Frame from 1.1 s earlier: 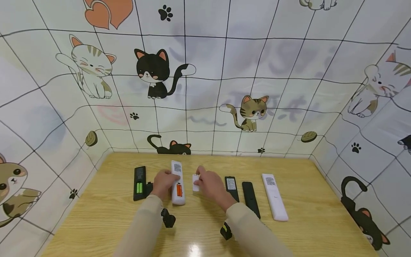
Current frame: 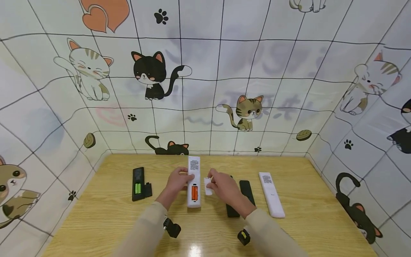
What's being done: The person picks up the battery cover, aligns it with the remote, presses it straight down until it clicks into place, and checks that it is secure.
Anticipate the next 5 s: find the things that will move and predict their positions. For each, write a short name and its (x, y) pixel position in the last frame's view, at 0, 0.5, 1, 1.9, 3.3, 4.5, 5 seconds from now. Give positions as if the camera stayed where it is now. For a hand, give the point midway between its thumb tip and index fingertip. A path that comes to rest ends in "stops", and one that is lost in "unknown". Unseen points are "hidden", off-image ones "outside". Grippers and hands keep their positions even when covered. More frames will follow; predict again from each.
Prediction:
white remote with orange batteries: (194, 182) (210, 187) (214, 189) stops
white battery cover: (209, 187) (221, 191) (220, 195) (215, 202) stops
left hand: (194, 173) (209, 178) (214, 179) stops
right hand: (209, 183) (222, 188) (220, 192) (217, 198) (219, 188) (217, 193) (217, 194)

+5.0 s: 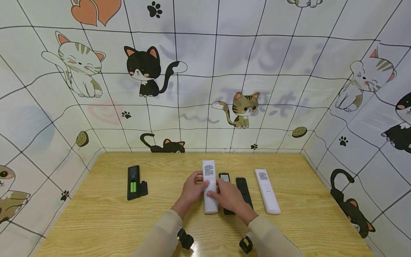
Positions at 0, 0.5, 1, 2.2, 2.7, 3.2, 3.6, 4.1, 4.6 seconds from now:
right hand: (214, 192) (214, 192) (213, 193) (214, 193) (214, 191) (213, 192) (214, 192) (219, 190) (223, 192)

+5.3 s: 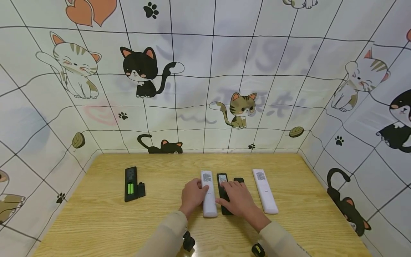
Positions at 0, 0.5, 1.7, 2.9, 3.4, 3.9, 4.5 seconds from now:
black battery cover: (141, 190) (141, 190) (141, 190) (141, 190) (140, 188) (142, 187) (156, 179)
left hand: (207, 185) (200, 182) (124, 179) (129, 178) (130, 178) (130, 178) (134, 179)
right hand: (221, 193) (220, 193) (177, 197) (149, 189) (143, 187) (150, 192) (161, 186)

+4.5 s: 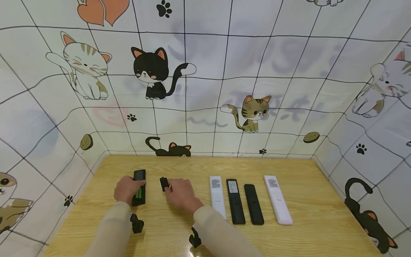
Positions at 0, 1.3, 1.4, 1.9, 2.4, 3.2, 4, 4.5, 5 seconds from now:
black remote with green batteries: (139, 187) (140, 187) (140, 187) (152, 183) (176, 185) (195, 190) (199, 192) stops
black battery cover: (164, 184) (171, 198) (172, 196) (185, 192) (202, 191) (216, 191) (214, 198) (203, 200) (201, 201)
left hand: (141, 183) (142, 181) (141, 180) (153, 174) (177, 176) (195, 182) (199, 182) stops
right hand: (170, 191) (172, 191) (173, 189) (184, 187) (203, 190) (220, 190) (214, 192) (204, 193) (202, 193)

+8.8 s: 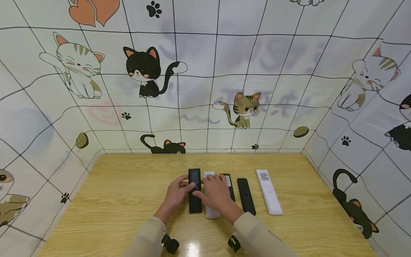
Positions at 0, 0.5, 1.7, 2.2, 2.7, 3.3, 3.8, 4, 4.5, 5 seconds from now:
black remote with green batteries: (195, 191) (195, 190) (195, 191) (195, 191) (195, 191) (194, 191) (195, 193) (194, 193) (194, 197) (193, 199)
left hand: (195, 179) (195, 180) (195, 180) (195, 180) (195, 180) (194, 180) (194, 181) (194, 183) (194, 186) (194, 189)

